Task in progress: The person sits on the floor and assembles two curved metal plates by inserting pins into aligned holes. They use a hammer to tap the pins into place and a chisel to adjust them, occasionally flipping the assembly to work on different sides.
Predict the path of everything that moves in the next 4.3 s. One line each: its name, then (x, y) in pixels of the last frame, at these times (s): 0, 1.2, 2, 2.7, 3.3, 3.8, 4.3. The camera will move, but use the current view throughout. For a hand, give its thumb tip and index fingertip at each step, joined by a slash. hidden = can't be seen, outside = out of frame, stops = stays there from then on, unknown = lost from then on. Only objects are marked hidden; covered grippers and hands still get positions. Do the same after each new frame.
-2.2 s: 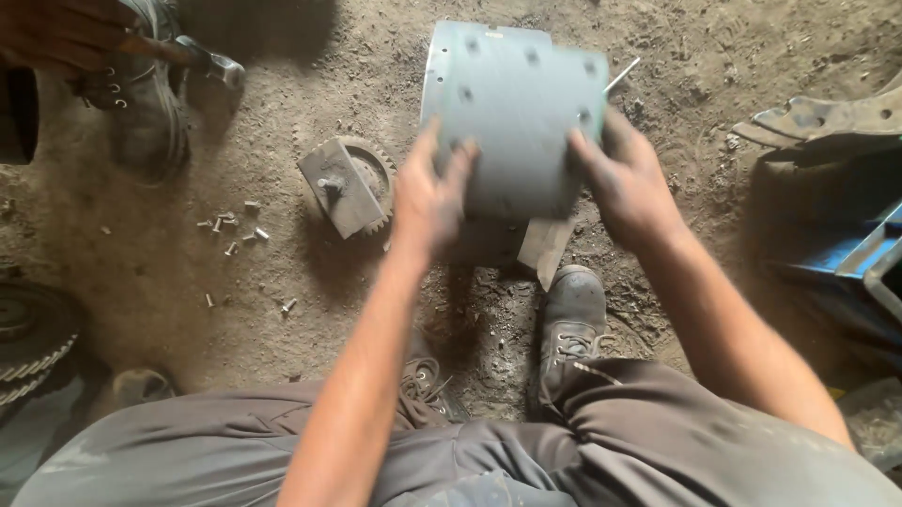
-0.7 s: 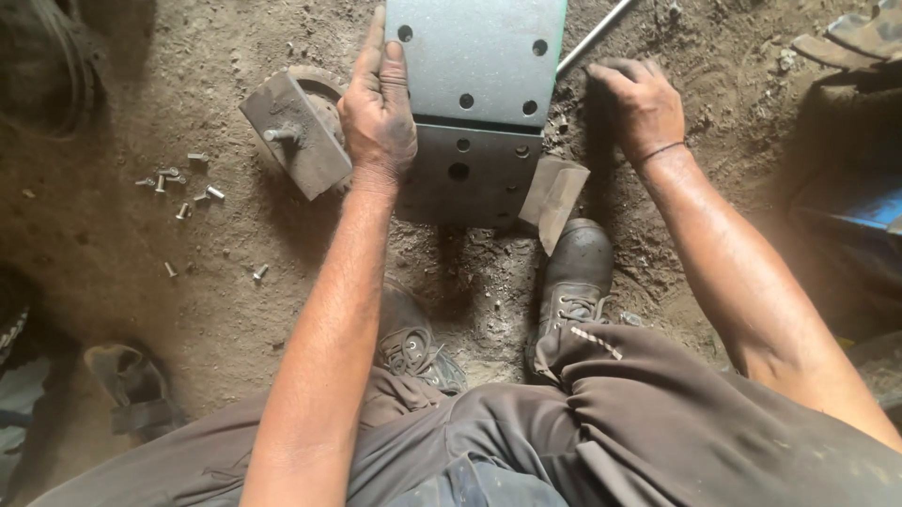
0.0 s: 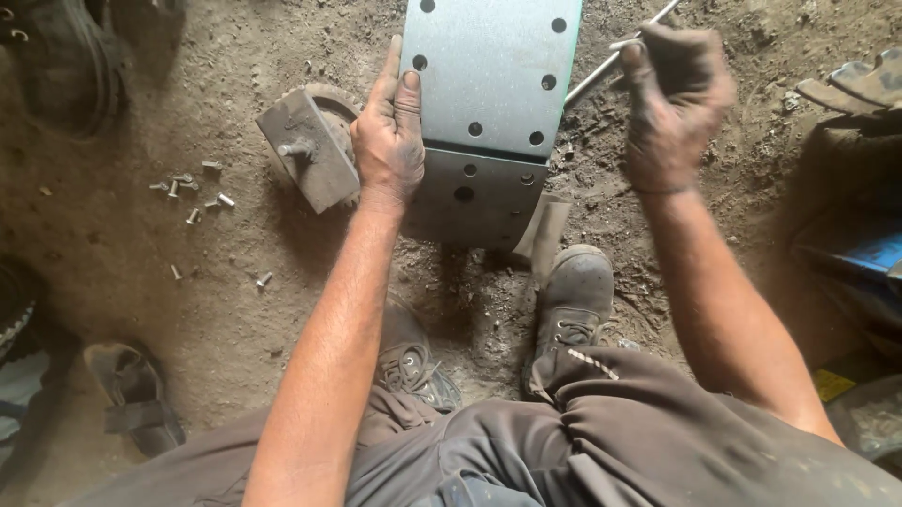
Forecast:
curved steel brake shoe: (472, 162) (475, 160) (473, 160) (476, 129) hidden hidden outside
small metal rivet: (623, 45) hidden hidden hidden hidden (291, 137) (291, 137)
left hand: (410, 77)/(393, 40) (418, 74)/(400, 36) (416, 67)/(402, 27) (409, 32)/(411, 83) unknown
right hand: (627, 42)/(627, 47) (567, 81)/(553, 74) (554, 65)/(553, 72) (537, 97)/(540, 62) unknown

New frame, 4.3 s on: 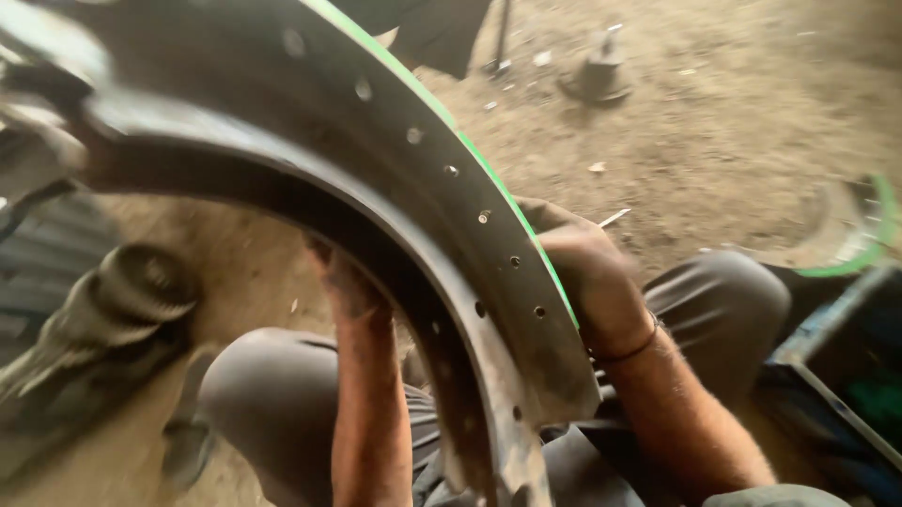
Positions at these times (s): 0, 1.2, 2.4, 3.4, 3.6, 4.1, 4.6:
curved steel brake shoe: (395, 211) (377, 248) (392, 242) (381, 242) (384, 243) (381, 242) (391, 247)
left hand: (350, 222)/(323, 195) (304, 269)/(326, 266) (339, 257)/(334, 277) (326, 261)/(334, 261) (327, 264)/(333, 264) (329, 263)/(336, 260) (326, 263)/(334, 267)
right hand: (522, 242)/(496, 215) (406, 220)/(408, 216) (402, 332)/(409, 332) (443, 205)/(449, 204) (449, 210)/(454, 206) (441, 208)/(443, 203) (450, 210)/(462, 213)

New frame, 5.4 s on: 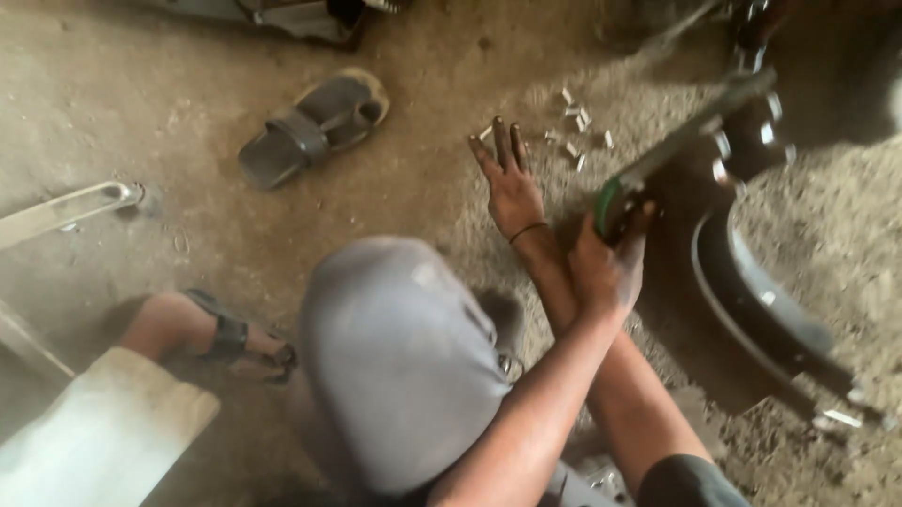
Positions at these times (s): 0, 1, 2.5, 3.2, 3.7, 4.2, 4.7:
grey brake lining with green edge: (615, 200) (606, 213) (579, 197) (584, 207) (586, 204) (602, 201) (611, 214)
curved steel brake shoe: (712, 261) (718, 287) (696, 275) (695, 291) (699, 295) (720, 284) (727, 275)
small metal rivet: (485, 132) hidden hidden hidden (668, 344) (679, 322) (679, 322)
left hand: (645, 214)/(620, 200) (648, 232)/(609, 229) (634, 226)/(612, 215) (634, 236)/(626, 221) (647, 235)/(627, 222) (648, 217)/(615, 211) (649, 228)/(578, 196)
right hand: (500, 171)/(468, 130) (536, 244)/(537, 232) (649, 363)/(664, 335) (663, 366)/(663, 349) (667, 345)/(653, 338) (579, 307)/(581, 296) (538, 239)/(527, 215)

